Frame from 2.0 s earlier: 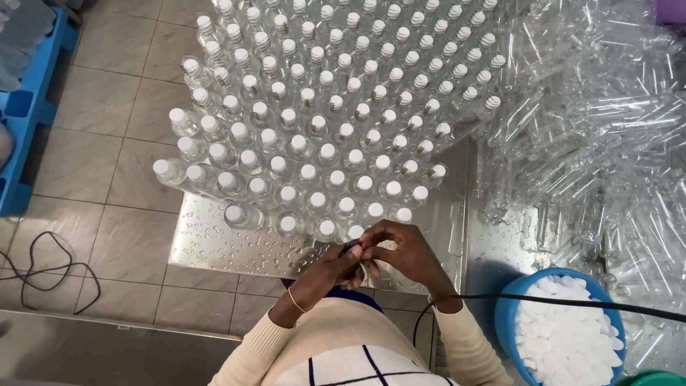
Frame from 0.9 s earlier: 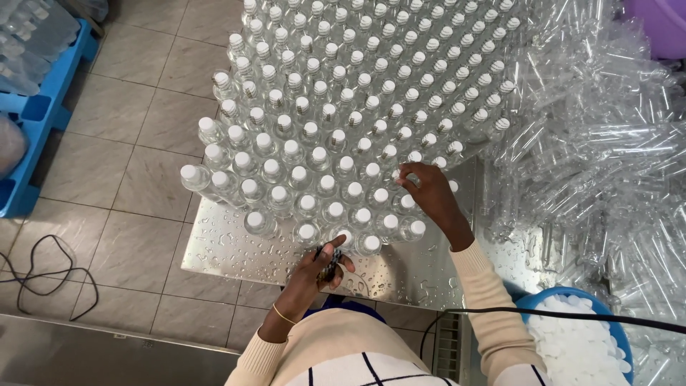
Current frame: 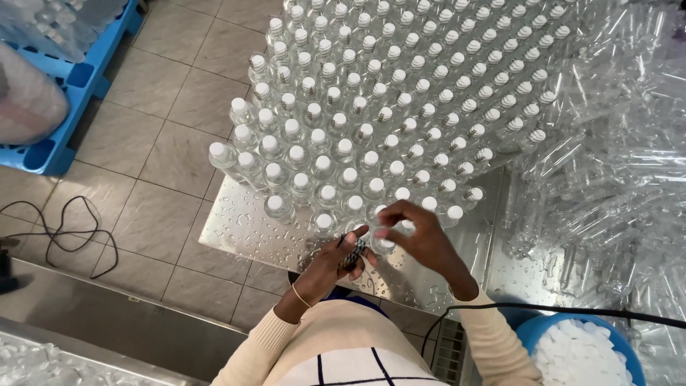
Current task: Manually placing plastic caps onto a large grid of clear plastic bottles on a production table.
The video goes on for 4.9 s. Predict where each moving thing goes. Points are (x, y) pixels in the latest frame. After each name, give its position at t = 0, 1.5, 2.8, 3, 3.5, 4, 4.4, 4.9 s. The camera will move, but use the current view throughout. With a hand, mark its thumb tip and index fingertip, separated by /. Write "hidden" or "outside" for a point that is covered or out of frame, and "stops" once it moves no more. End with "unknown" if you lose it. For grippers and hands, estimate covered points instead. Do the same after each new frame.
bunch of black-printed clear cap seals: (350, 253) (332, 249) (332, 249) (333, 251) (330, 252) (328, 253) (337, 253) (342, 253)
left hand: (351, 233)/(369, 230) (328, 229)/(346, 224) (329, 231)/(347, 224) (328, 231)/(347, 226) (325, 233)/(344, 227) (323, 233)/(342, 227) (331, 233)/(350, 227) (335, 234)/(354, 227)
right hand: (376, 235)/(378, 216) (402, 161)/(395, 153) (403, 154)/(394, 148) (401, 157)/(391, 151) (401, 174)/(395, 168) (400, 174)/(395, 163) (397, 178)/(391, 168) (400, 181)/(389, 164)

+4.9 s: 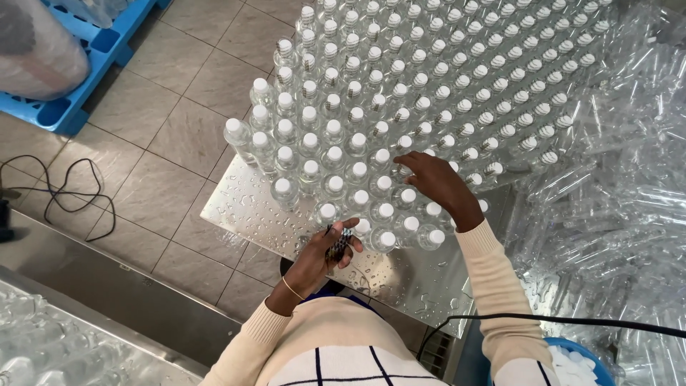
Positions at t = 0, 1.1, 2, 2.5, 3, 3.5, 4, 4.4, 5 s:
bunch of black-printed clear cap seals: (340, 244) (338, 229) (244, 187) (269, 190) (280, 195) (288, 191) (288, 192) (273, 185) (264, 183)
clear printed cap seal: hidden (353, 218) (377, 155) (397, 159) (395, 158) hidden hidden hidden hidden
clear printed cap seal: hidden hidden hidden hidden hidden (297, 182) (296, 180) (346, 118) (349, 122)
left hand: (336, 224)/(356, 221) (341, 220)/(359, 216) (247, 169)/(278, 174) (270, 171)/(299, 177) (284, 176)/(311, 181) (294, 181)/(315, 195) (293, 182)/(317, 187) (273, 169)/(298, 169) (264, 164)/(290, 166)
right hand: (406, 183)/(397, 165) (362, 218)/(363, 205) (372, 155)/(378, 152) (390, 162)/(395, 150) (386, 161)/(393, 151) (293, 192)/(300, 176) (294, 186)/(298, 170) (349, 117)/(350, 109) (355, 120)/(352, 113)

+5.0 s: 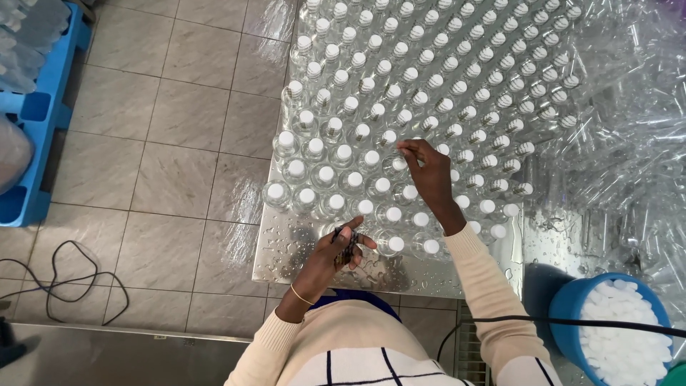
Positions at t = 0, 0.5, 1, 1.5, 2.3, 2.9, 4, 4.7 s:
bunch of black-printed clear cap seals: (345, 246) (344, 246) (343, 244) (347, 240) (345, 239) (326, 242) (331, 238) (335, 234)
clear printed cap seal: hidden hidden hidden hidden (357, 215) (365, 148) (368, 158) hidden
left hand: (344, 230)/(358, 217) (343, 228)/(357, 218) (342, 228)/(356, 216) (345, 225)/(364, 215) (343, 229)/(361, 216) (322, 229)/(338, 214) (328, 224)/(345, 211) (329, 221)/(352, 209)
right hand: (406, 151)/(401, 144) (404, 155)/(401, 150) (401, 170)/(401, 159) (403, 174)/(391, 152) (364, 211)/(363, 200) (376, 150)/(369, 142) (367, 165)/(363, 152) (343, 217)/(339, 198)

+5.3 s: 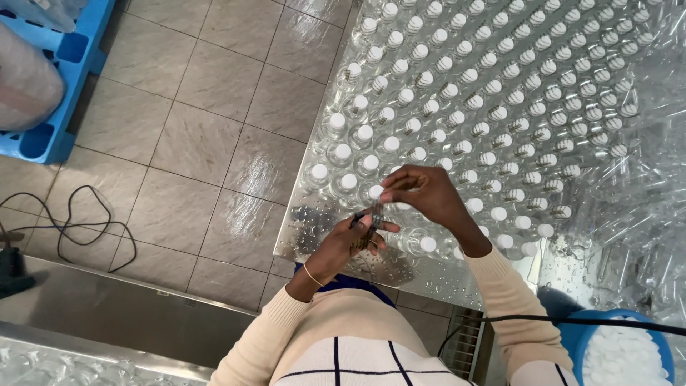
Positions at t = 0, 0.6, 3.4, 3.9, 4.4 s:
bunch of black-printed clear cap seals: (364, 229) (349, 227) hidden hidden hidden
clear printed cap seal: (378, 205) (393, 141) (364, 131) hidden hidden
left hand: (366, 217)/(383, 204) (347, 215)/(363, 202) unknown
right hand: (385, 201)/(384, 185) (396, 142)/(392, 135) (367, 147)/(364, 124) (378, 155)/(377, 134) (376, 167)/(370, 145)

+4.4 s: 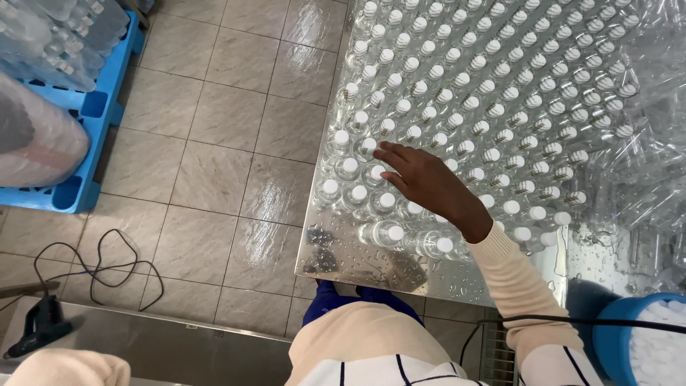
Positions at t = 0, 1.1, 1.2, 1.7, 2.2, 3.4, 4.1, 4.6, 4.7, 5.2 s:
bunch of black-printed clear cap seals: hidden (343, 250) (340, 251) (304, 250) (310, 245) (309, 243) (342, 246) (316, 242) (313, 244) (318, 240)
clear printed cap seal: hidden (345, 236) (345, 236) (335, 132) (344, 138) (342, 140) hidden hidden hidden hidden
clear printed cap seal: hidden hidden hidden hidden hidden hidden (345, 235) (346, 160) (348, 164) (355, 163)
right hand: (381, 176)/(373, 157) (351, 242)/(345, 229) (349, 236)/(343, 221) (339, 129)/(331, 124) (348, 140)/(345, 134) (347, 150)/(332, 132) (351, 238)/(344, 223) (351, 160)/(344, 153) (352, 164)/(346, 158) (358, 170)/(354, 163)

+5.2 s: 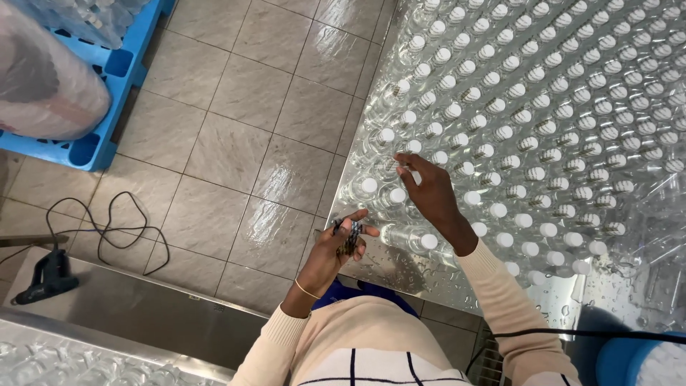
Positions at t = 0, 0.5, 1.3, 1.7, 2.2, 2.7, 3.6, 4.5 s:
bunch of black-printed clear cap seals: (349, 236) (351, 235) (377, 244) (371, 238) stops
clear printed cap seal: hidden hidden (387, 231) (420, 171) (419, 175) (419, 176) (417, 177) (413, 177)
left hand: (346, 221)/(365, 212) (347, 221)/(367, 211) (382, 231)/(397, 223) (371, 225)/(388, 214) stops
right hand: (398, 170)/(396, 162) (395, 174)/(396, 166) (395, 237)/(395, 221) (423, 173)/(422, 162) (420, 182)/(425, 175) (418, 180)/(420, 171) (423, 185)/(417, 171) (412, 187)/(402, 166)

